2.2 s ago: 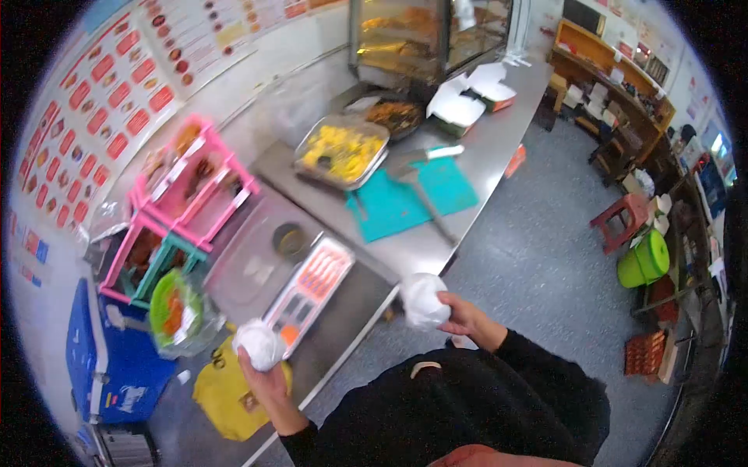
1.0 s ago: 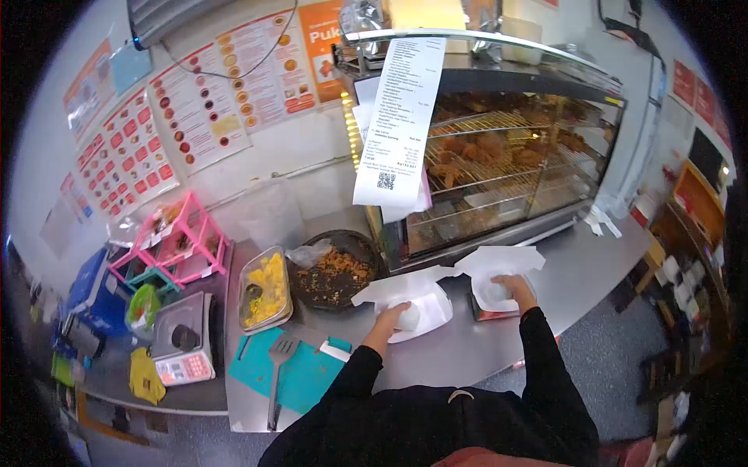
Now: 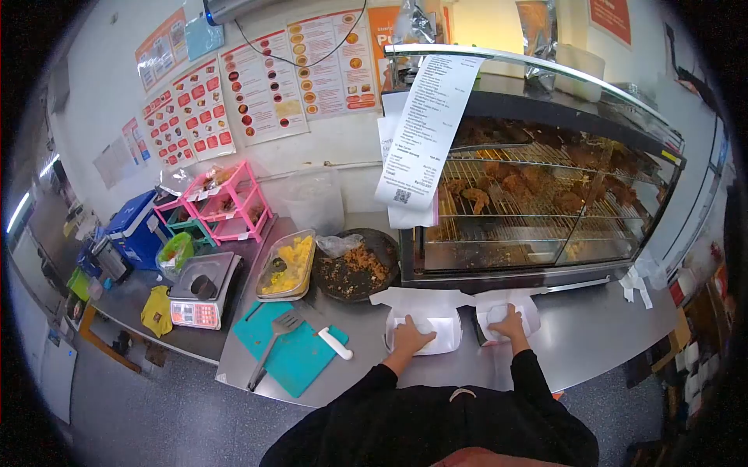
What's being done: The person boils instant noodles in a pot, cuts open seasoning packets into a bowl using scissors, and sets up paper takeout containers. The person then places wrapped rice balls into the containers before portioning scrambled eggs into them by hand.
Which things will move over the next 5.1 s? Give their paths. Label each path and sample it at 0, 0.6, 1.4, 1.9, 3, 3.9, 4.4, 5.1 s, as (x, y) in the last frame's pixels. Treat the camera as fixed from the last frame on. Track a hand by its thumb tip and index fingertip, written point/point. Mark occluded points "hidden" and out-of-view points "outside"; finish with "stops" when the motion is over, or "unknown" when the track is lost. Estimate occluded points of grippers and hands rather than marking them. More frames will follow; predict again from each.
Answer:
long paper receipt: (425, 133) (431, 129) (423, 128) (419, 130) hidden (406, 143) stops
small packet of greens: hidden hidden hidden hidden hidden (301, 183) (351, 287) (420, 344)
small packet of greens: hidden hidden hidden hidden hidden (299, 177) (356, 280) (501, 332)
left hand: (436, 334)/(409, 319) (429, 146)/(406, 115) (433, 167)/(408, 136) (418, 188)/(399, 156) (303, 215)/(292, 213) (305, 201)/(293, 206) (347, 280)/(350, 277) (421, 344)/(424, 340)
right hand: (487, 327)/(512, 305) (458, 50)/(458, 45) (440, 60)/(435, 57) (436, 57)/(439, 51) (320, 202)/(323, 202) (295, 179)/(300, 184) (347, 278)/(354, 289) (502, 336)/(506, 325)

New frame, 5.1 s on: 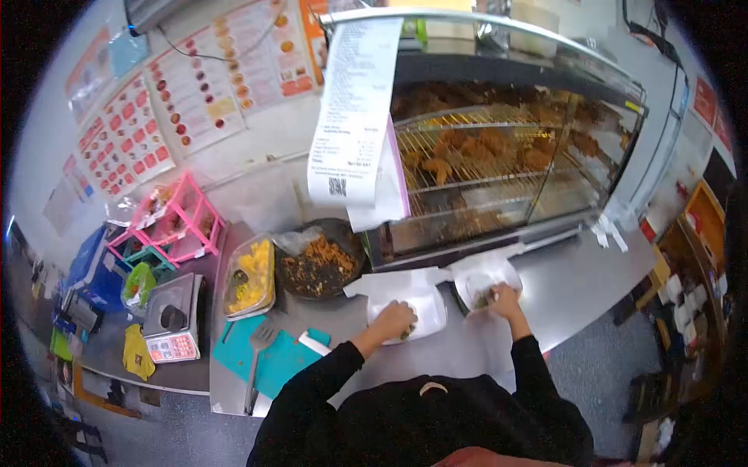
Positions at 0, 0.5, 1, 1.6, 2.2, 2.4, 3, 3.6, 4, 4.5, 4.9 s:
long paper receipt: (354, 114) (358, 97) (360, 99) (361, 100) (346, 130) (346, 130) (346, 130) hidden hidden hidden hidden
left hand: (406, 330)/(409, 324) (342, 57)/(331, 39) (358, 75)/(348, 54) (358, 81)/(343, 57) (290, 179)/(263, 150) (202, 292)/(197, 279) (161, 364)/(164, 369) stops
right hand: (487, 304)/(488, 291) (427, 28)/(419, 12) (387, 22)/(387, 18) (387, 21)/(388, 18) (408, 55)/(409, 4) (209, 337)/(189, 296) (150, 276)/(154, 272) (153, 209)/(155, 203) (157, 205)/(157, 201) (152, 203)/(154, 194) (156, 206)/(157, 203)

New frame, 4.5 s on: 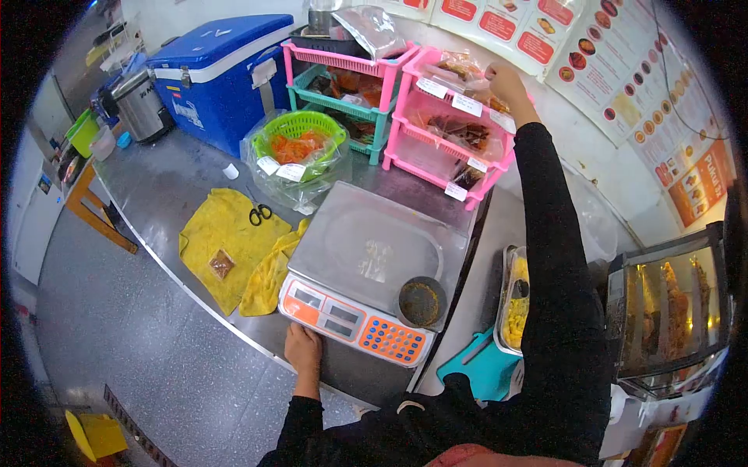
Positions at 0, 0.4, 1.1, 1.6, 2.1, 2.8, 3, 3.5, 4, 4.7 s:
brown sauce packet: hidden hidden (497, 104) (502, 216) (500, 214) (544, 275) (560, 322) (550, 452) outside (608, 416)
orange sauce packet: hidden hidden hidden hidden hidden (309, 113) (313, 84) (531, 272) (611, 447) (620, 432)
left hand: (306, 328)/(300, 329) (305, 327)/(301, 329) (256, 143)/(255, 142) (314, 149)/(316, 148) (311, 128)/(313, 127) (315, 123)/(315, 123) (312, 94)/(310, 96) (456, 193)/(459, 190) (605, 422)/(603, 417) (601, 418)/(606, 407)
right hand: (478, 82)/(490, 76) (481, 93)/(485, 90) (526, 96)/(516, 86) (519, 211)/(516, 200) (523, 214)/(524, 204) (568, 287)/(569, 270) (584, 337)/(589, 320) (564, 464)/(566, 459) outside (615, 416)/(615, 415)

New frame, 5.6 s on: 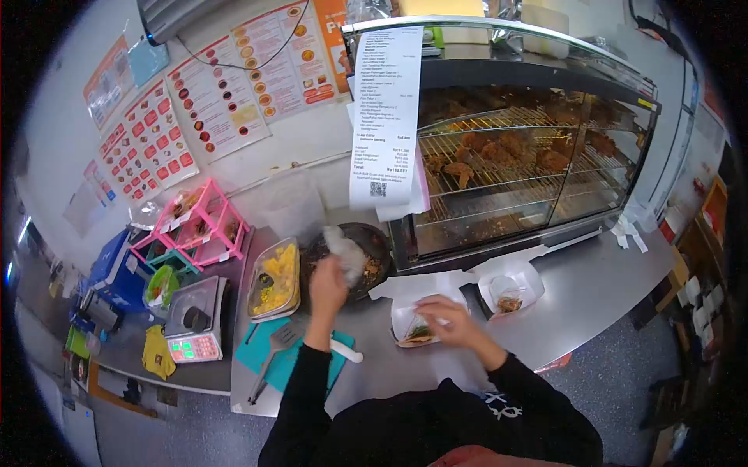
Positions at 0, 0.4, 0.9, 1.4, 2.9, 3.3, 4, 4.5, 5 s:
small metal cup: (265, 281) (265, 281) (265, 281) (265, 281) (265, 281) (265, 281) (257, 279) (251, 278) (247, 265)
left hand: (340, 269)/(338, 260) (415, 309)/(417, 298) (429, 339)/(430, 321) (430, 327)/(427, 317) (245, 305)/(243, 306) (249, 309)/(241, 312) (249, 290)/(248, 287) stops
right hand: (429, 322)/(418, 312) (406, 326)/(401, 311) (421, 338)/(421, 298) (424, 345)/(417, 329) (288, 245)/(295, 230) (259, 281)/(256, 279) (269, 280)/(271, 277) (260, 282)/(260, 280) (267, 276)/(262, 271)

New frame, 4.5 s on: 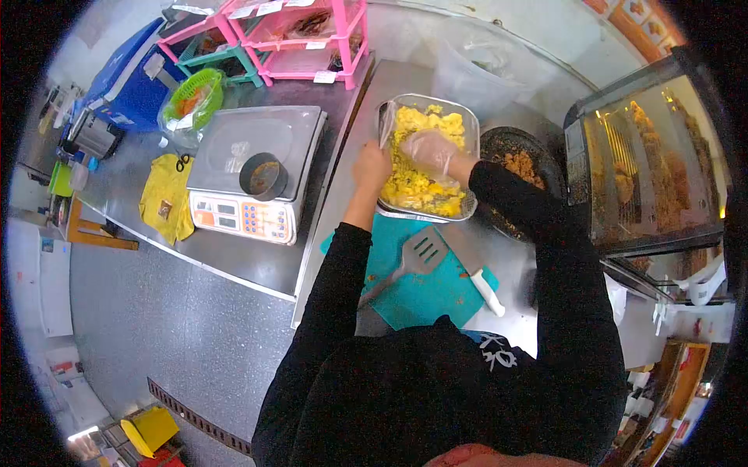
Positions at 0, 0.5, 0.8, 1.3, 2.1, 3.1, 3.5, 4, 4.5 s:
small metal cup: (409, 147) (387, 113) (382, 119) stops
right hand: (414, 156)/(412, 152) (402, 140)/(399, 128) (421, 126)/(418, 110) (436, 175)/(437, 173) (433, 176)/(434, 173) (393, 198)/(405, 177) (414, 169)/(419, 157) (560, 279)/(564, 267) (560, 285)/(568, 270)

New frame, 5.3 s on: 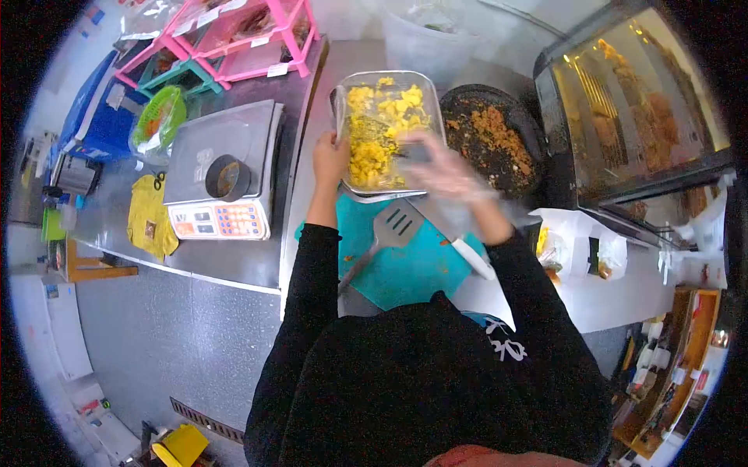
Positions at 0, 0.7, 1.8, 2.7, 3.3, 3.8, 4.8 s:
left hand: (344, 140)/(335, 134) (340, 140)/(336, 134) (341, 138)/(337, 134) (322, 166)/(312, 153) (303, 213)/(296, 199) (346, 212)/(343, 196) (338, 243)/(331, 223)
right hand: (406, 169)/(404, 141) (363, 146)/(370, 134) (362, 182)/(354, 163) (374, 128)/(373, 115) (388, 123)/(388, 115) (610, 252)/(602, 236) (645, 269)/(638, 251)

